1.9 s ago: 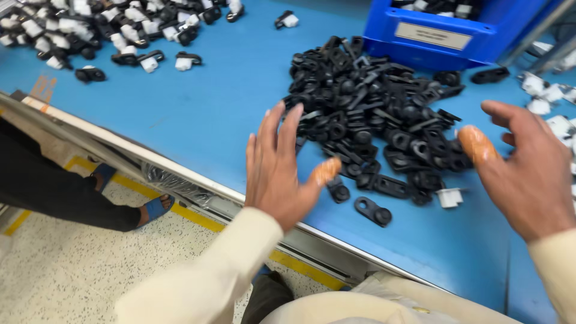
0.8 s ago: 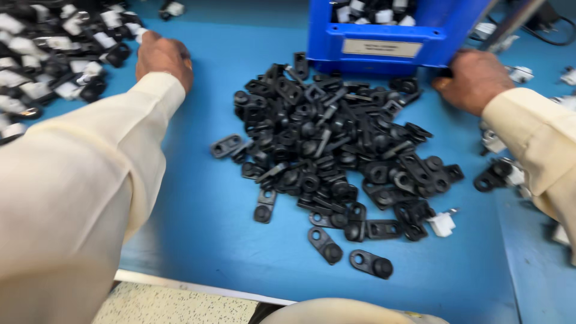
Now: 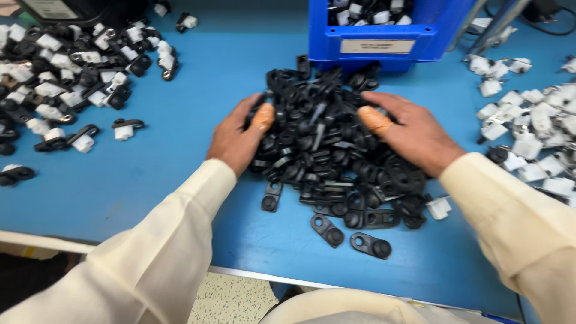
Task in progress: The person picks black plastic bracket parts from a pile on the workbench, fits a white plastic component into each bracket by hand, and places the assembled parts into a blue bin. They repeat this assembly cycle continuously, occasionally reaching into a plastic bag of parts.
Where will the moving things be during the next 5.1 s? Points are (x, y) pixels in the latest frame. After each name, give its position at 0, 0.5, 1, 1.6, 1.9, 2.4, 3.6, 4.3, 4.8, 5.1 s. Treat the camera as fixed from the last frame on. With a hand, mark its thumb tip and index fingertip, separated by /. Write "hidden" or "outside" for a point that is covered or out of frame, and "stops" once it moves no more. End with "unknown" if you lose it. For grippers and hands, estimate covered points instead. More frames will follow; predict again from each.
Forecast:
pile of black plastic brackets: (328, 140) (345, 151) (314, 142) (304, 132) (303, 125) (311, 137) stops
white plastic component with metal tab: (438, 208) (438, 208) (438, 208) (438, 208) (438, 208) (438, 208) (455, 188) (484, 196) (502, 195) (489, 207)
black plastic bracket: (371, 245) (371, 245) (371, 245) (371, 245) (371, 245) (371, 245) (371, 245) (417, 206) (440, 213) (444, 217)
black plastic bracket: (498, 155) (498, 155) (479, 163) (395, 149) hidden hidden hidden hidden hidden hidden
left hand: (265, 115)/(256, 97) (316, 139)/(300, 109) (428, 231)/(411, 197) (385, 184)/(372, 162) (380, 184)/(363, 152) (352, 208)/(336, 173) (374, 254)/(366, 218) (409, 191)/(399, 193) (431, 198)/(426, 194) (437, 217)/(427, 204)
right hand: (363, 115)/(365, 94) (475, 162)/(495, 140) (461, 176)/(466, 145) (389, 162)/(383, 130) (397, 163)/(398, 115) (438, 222)/(433, 186) (449, 196)/(449, 171) (464, 204)/(473, 183) (493, 205)/(487, 183) (473, 214)/(479, 195)

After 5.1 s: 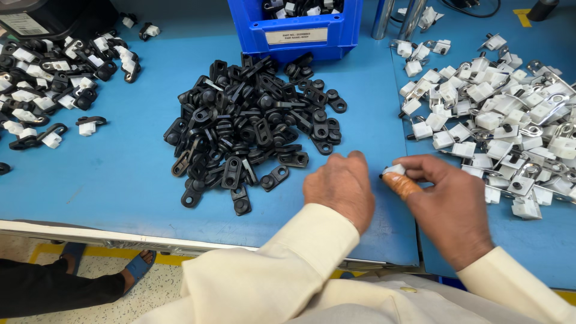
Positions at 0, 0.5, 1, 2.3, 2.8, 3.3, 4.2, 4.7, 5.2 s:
white plastic component with metal tab: (394, 171) (386, 169) (379, 172) (370, 187) (368, 178) (366, 177) (367, 187) (357, 185) (347, 183)
black plastic bracket: (364, 185) (370, 192) hidden hidden (359, 188) (373, 195) (360, 184) (361, 186) (350, 175)
left hand: (360, 186)/(353, 176) (359, 184)/(348, 189) (372, 181)/(358, 188) (353, 189)/(353, 189) (367, 204)/(359, 203) (363, 189)/(360, 200) (373, 200)/(364, 206) (369, 192)/(369, 203) (352, 193)/(358, 201)
right hand: (391, 181)/(398, 165) (383, 177)/(389, 157) (380, 180)/(383, 160) (376, 192)/(367, 174) (377, 184)/(370, 171) (371, 180)/(361, 170) (370, 181)/(370, 184) (365, 179)/(369, 184) (378, 162)/(375, 182)

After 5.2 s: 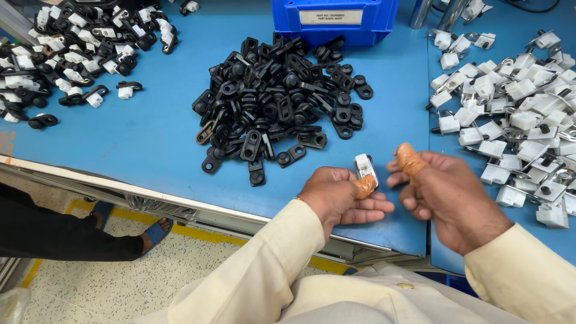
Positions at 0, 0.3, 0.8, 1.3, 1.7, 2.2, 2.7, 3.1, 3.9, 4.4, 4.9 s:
white plastic component with metal tab: (364, 167) (374, 161) (370, 163) (365, 149) (377, 151) (373, 140) (372, 137) (376, 150) (392, 152) (389, 141) (389, 142)
black plastic bracket: (369, 162) (373, 163) (369, 163) (367, 151) (377, 153) (373, 142) (373, 139) (370, 148) (394, 153) (389, 139) (390, 140)
left hand: (369, 180)/(373, 188) (376, 181)/(378, 187) (376, 177)/(373, 189) (370, 166)/(372, 175) (371, 166)/(373, 173) (377, 152)/(376, 165) (372, 157)/(377, 159) (368, 167)/(379, 141) (372, 157)/(383, 157) (377, 150)/(381, 150) (373, 141)/(379, 154)
right hand: (400, 151)/(394, 172) (393, 170)/(389, 174) (387, 158)/(382, 174) (390, 154)/(381, 171) (398, 156)/(392, 163) (395, 151)/(387, 157) (400, 149)/(388, 155) (402, 157)/(397, 159) (420, 151)/(406, 160) (413, 147)/(399, 158) (403, 144)/(394, 148)

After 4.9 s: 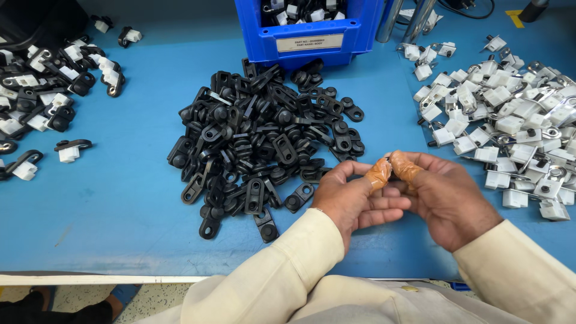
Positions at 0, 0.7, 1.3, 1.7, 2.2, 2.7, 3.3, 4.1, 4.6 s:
white plastic component with metal tab: (388, 160) outside hidden hidden hidden hidden hidden hidden hidden
black plastic bracket: (388, 157) outside hidden hidden hidden hidden hidden hidden hidden
black plastic bracket: (341, 137) (341, 137) (353, 121) (349, 142) (358, 164) (376, 202) (378, 205) (396, 192) hidden
white plastic component with metal tab: hidden hidden hidden (427, 110) (427, 110) (418, 110) (402, 153) (410, 179) (403, 182)
left hand: (376, 164)/(380, 174) (327, 192)/(328, 187) (313, 184)/(317, 184) (331, 157)/(326, 121) (347, 166)/(348, 155) (369, 204)/(360, 195) (372, 199)/(360, 196) (389, 190)/(375, 198) (376, 188)/(379, 197)
right hand: (402, 160)/(390, 164) (369, 36)/(364, 31) (365, 129)/(367, 122) (373, 159)/(361, 141) (433, 115)/(431, 87) (419, 120)/(415, 101) (397, 162)/(407, 143) (411, 191)/(411, 169) (416, 199)/(402, 172)

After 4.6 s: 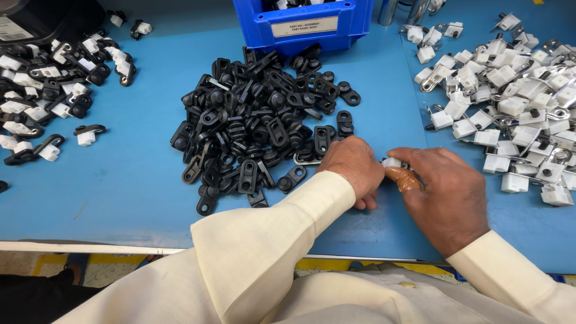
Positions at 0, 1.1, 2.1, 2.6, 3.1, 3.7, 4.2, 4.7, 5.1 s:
black plastic bracket: hidden (377, 169) (387, 172) (379, 166) (386, 174) (380, 171) (378, 165) (365, 162) (370, 164)
white plastic component with metal tab: (392, 163) (383, 161) (382, 158) (382, 156) (386, 158) (387, 165) (387, 170) (361, 163) (371, 162)
left hand: (370, 171)/(374, 180) (371, 191)/(370, 181) (381, 172)/(375, 182) (378, 174)/(375, 178) (367, 170)/(374, 170) (371, 181)/(367, 173) (389, 173)/(379, 183) (366, 177)/(364, 178) (381, 172)/(373, 178)
right hand: (409, 182)/(395, 155) (386, 167)/(381, 150) (382, 159)/(373, 150) (385, 154)/(373, 149) (381, 165)/(380, 150) (382, 154)/(375, 158) (381, 154)/(380, 162) (384, 142)/(382, 161) (386, 162)/(379, 168)

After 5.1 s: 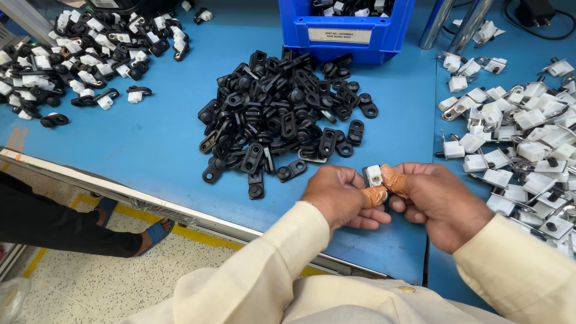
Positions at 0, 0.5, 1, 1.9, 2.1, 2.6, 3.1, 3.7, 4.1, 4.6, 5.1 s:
black plastic bracket: (370, 176) (366, 163) (366, 157) (378, 163) (390, 175) (398, 168) (402, 164) (395, 164) (386, 163) hidden hidden
white plastic component with metal tab: (373, 175) (367, 160) (368, 156) (385, 165) (391, 178) (399, 171) (408, 164) (395, 165) (386, 160) hidden hidden
left hand: (382, 188)/(374, 193) (371, 178)/(368, 182) (363, 175)/(364, 174) (386, 183)/(367, 158) (380, 171)/(389, 162) (394, 183)/(394, 171) (394, 178)/(395, 170) (397, 175)/(391, 169) (379, 176)/(373, 153) (312, 207)/(310, 195) (314, 203)/(316, 194)
right hand: (392, 181)/(384, 185) (386, 174)/(379, 184) (383, 162)/(375, 172) (404, 178)/(396, 177) (404, 175)/(398, 175) (427, 156)/(416, 168) (435, 175)/(421, 170) (421, 165)/(413, 160) (416, 156)/(408, 160) (387, 28)/(389, 18) (344, 155)/(343, 126)

